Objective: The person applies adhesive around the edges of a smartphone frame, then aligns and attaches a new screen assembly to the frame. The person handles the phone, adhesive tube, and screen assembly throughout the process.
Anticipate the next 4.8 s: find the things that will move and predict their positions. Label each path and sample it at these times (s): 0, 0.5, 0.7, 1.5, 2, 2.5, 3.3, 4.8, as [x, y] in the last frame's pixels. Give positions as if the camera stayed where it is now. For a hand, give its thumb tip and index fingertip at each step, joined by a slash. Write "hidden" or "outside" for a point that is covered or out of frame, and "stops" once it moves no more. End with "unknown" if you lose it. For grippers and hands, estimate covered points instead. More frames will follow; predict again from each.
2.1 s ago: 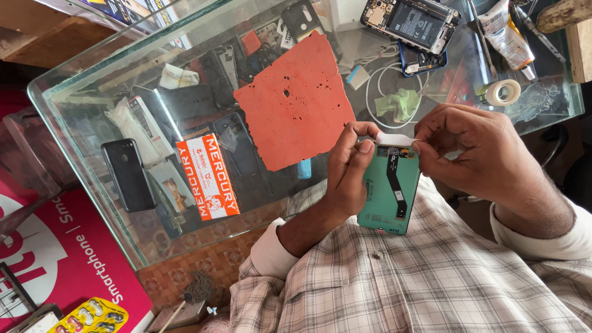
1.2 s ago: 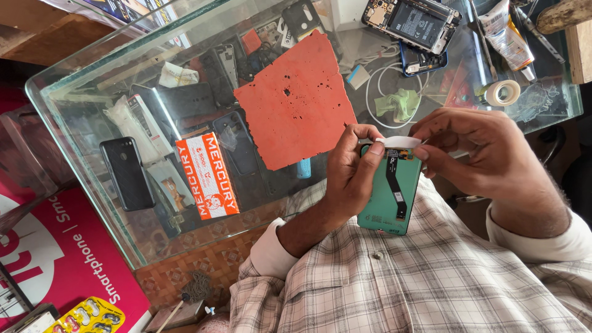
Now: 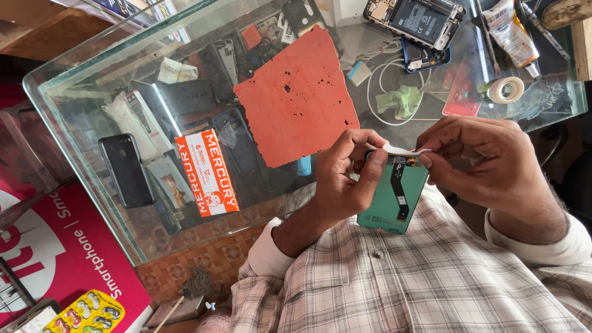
strip of white tape: [405, 151] [404, 152] [404, 152] [410, 153] [407, 155] [407, 154] [395, 142] [402, 145]
left hand: [382, 153]/[379, 144] [379, 155]/[377, 152] [374, 154]/[379, 141] [392, 156]/[389, 147] [388, 157]/[387, 151] [389, 157]/[388, 151] [371, 144]/[378, 131] [378, 152]/[380, 145]
right hand: [424, 159]/[425, 154] [421, 159]/[426, 153] [422, 157]/[426, 153] [427, 164]/[440, 154] [426, 166]/[433, 156] [430, 167]/[436, 156] [418, 151]/[418, 144] [424, 169]/[418, 134]

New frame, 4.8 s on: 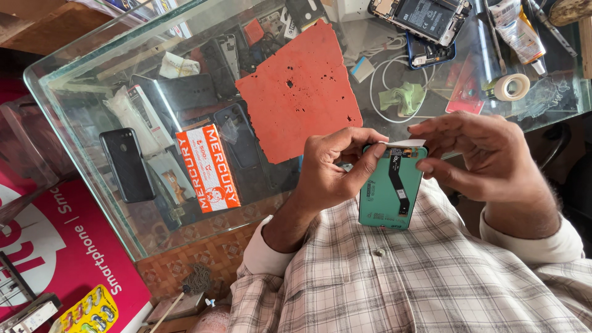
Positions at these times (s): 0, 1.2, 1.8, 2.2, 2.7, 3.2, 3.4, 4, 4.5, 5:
green-backed screen assembly: [391, 187] [388, 190] [386, 189] [390, 163] [382, 174] [367, 163] [359, 131] [262, 128] [230, 141] [226, 147]
orange and white Mercury box: [208, 168] [208, 168] [208, 168] [208, 168] [208, 168] [208, 168] [208, 168] [231, 142] [238, 140] [230, 147]
red work mat: [299, 93] [299, 93] [299, 93] [299, 93] [299, 93] [299, 93] [299, 93] [299, 93] [299, 93] [315, 102]
strip of white tape: [405, 143] [394, 150] [392, 155] [381, 148] [371, 141] [361, 135] [383, 104] hidden hidden hidden
left hand: [381, 150]/[383, 142] [381, 163]/[384, 153] [389, 159]/[385, 152] [379, 165]/[386, 153] [375, 163]/[379, 153] [351, 172]/[349, 170] [257, 161]/[246, 161] [233, 149]/[212, 141] [241, 144]/[206, 133] [311, 116]/[270, 76]
right hand: [427, 168]/[422, 131] [408, 157]/[412, 156] [408, 169]/[418, 185] [390, 165]/[403, 148] [387, 159]/[394, 149] [386, 130]/[387, 128] [402, 108]/[407, 86] [288, 151]/[292, 126] [331, 142]/[323, 103] [424, 43]/outside

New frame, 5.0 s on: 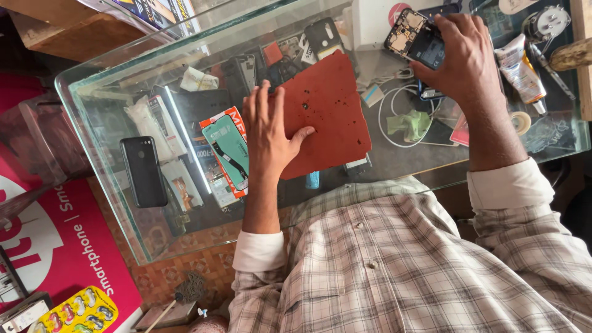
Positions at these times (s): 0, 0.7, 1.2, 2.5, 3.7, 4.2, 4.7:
smartphone frame: [418, 40] [381, 96] [360, 132] [329, 144] [321, 138] [314, 133] [314, 133]
adhesive tube: [520, 71] [520, 71] [520, 71] [520, 71] [505, 58] [370, 144] [378, 137]
red work mat: [317, 115] [332, 121] stops
left hand: [313, 127]/[278, 89] [353, 127]/[333, 85] [337, 115]/[333, 102] [323, 117]/[320, 127] [321, 114]/[294, 105] [351, 140]/[347, 124] [348, 160]/[345, 137]
right hand: [420, 68]/[441, 25] [373, 131]/[384, 84] [373, 122]/[349, 126] [362, 139]/[350, 135] [522, 78]/[524, 64] [392, 126]/[375, 121] [392, 127]/[383, 136]

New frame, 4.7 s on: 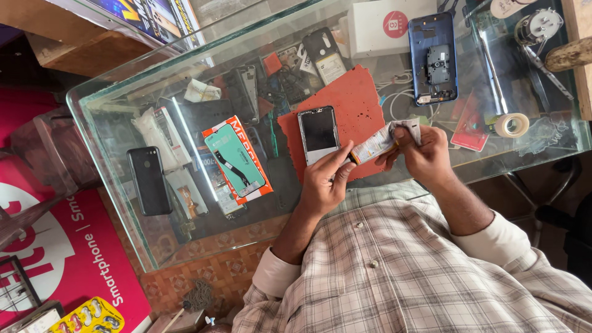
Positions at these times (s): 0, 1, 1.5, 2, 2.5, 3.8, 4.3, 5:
adhesive tube: [383, 142] [398, 167] [400, 159] [409, 151] [418, 147] [407, 148] [403, 151] [401, 149]
small white tube cap: hidden [360, 178] [359, 166] hidden hidden [408, 101] stops
left hand: [354, 165]/[350, 143] [360, 176]/[354, 176] [359, 164]/[354, 166] [370, 162]/[365, 153] [378, 139]/[369, 149] [359, 157]/[356, 142] [333, 152]/[328, 151] [283, 124]/[279, 134]
right hand: [397, 132]/[388, 141] [412, 165]/[387, 159] [410, 161]/[390, 151] [412, 152]/[398, 143] [425, 148]/[413, 138] [405, 155]/[399, 142] [404, 156]/[398, 149] [404, 155]/[394, 143]

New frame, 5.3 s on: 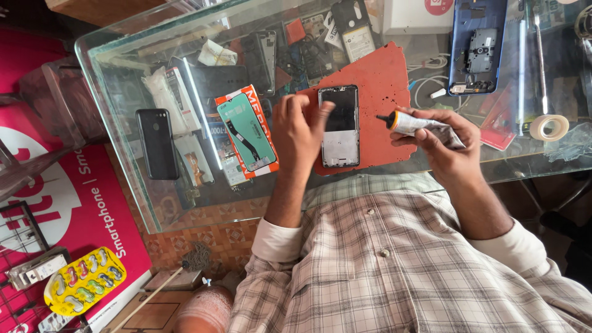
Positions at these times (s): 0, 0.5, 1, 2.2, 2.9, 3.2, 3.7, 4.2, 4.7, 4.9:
adhesive tube: [424, 127] [416, 118] [379, 104] stops
left hand: [330, 103]/[304, 108] [349, 104]/[328, 85] [343, 103]/[335, 100] stops
right hand: [420, 132]/[416, 116] [409, 122]/[409, 107] [388, 110]/[374, 93] stops

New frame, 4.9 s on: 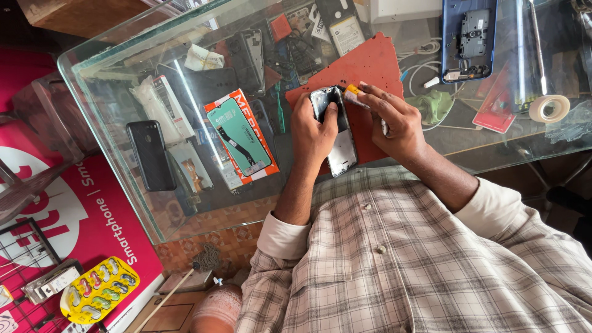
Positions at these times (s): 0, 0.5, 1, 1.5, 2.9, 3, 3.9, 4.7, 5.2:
left hand: [333, 103]/[327, 103] [333, 104]/[326, 104] [333, 103]/[324, 103] [328, 96]/[323, 75] [327, 106]/[321, 79] stops

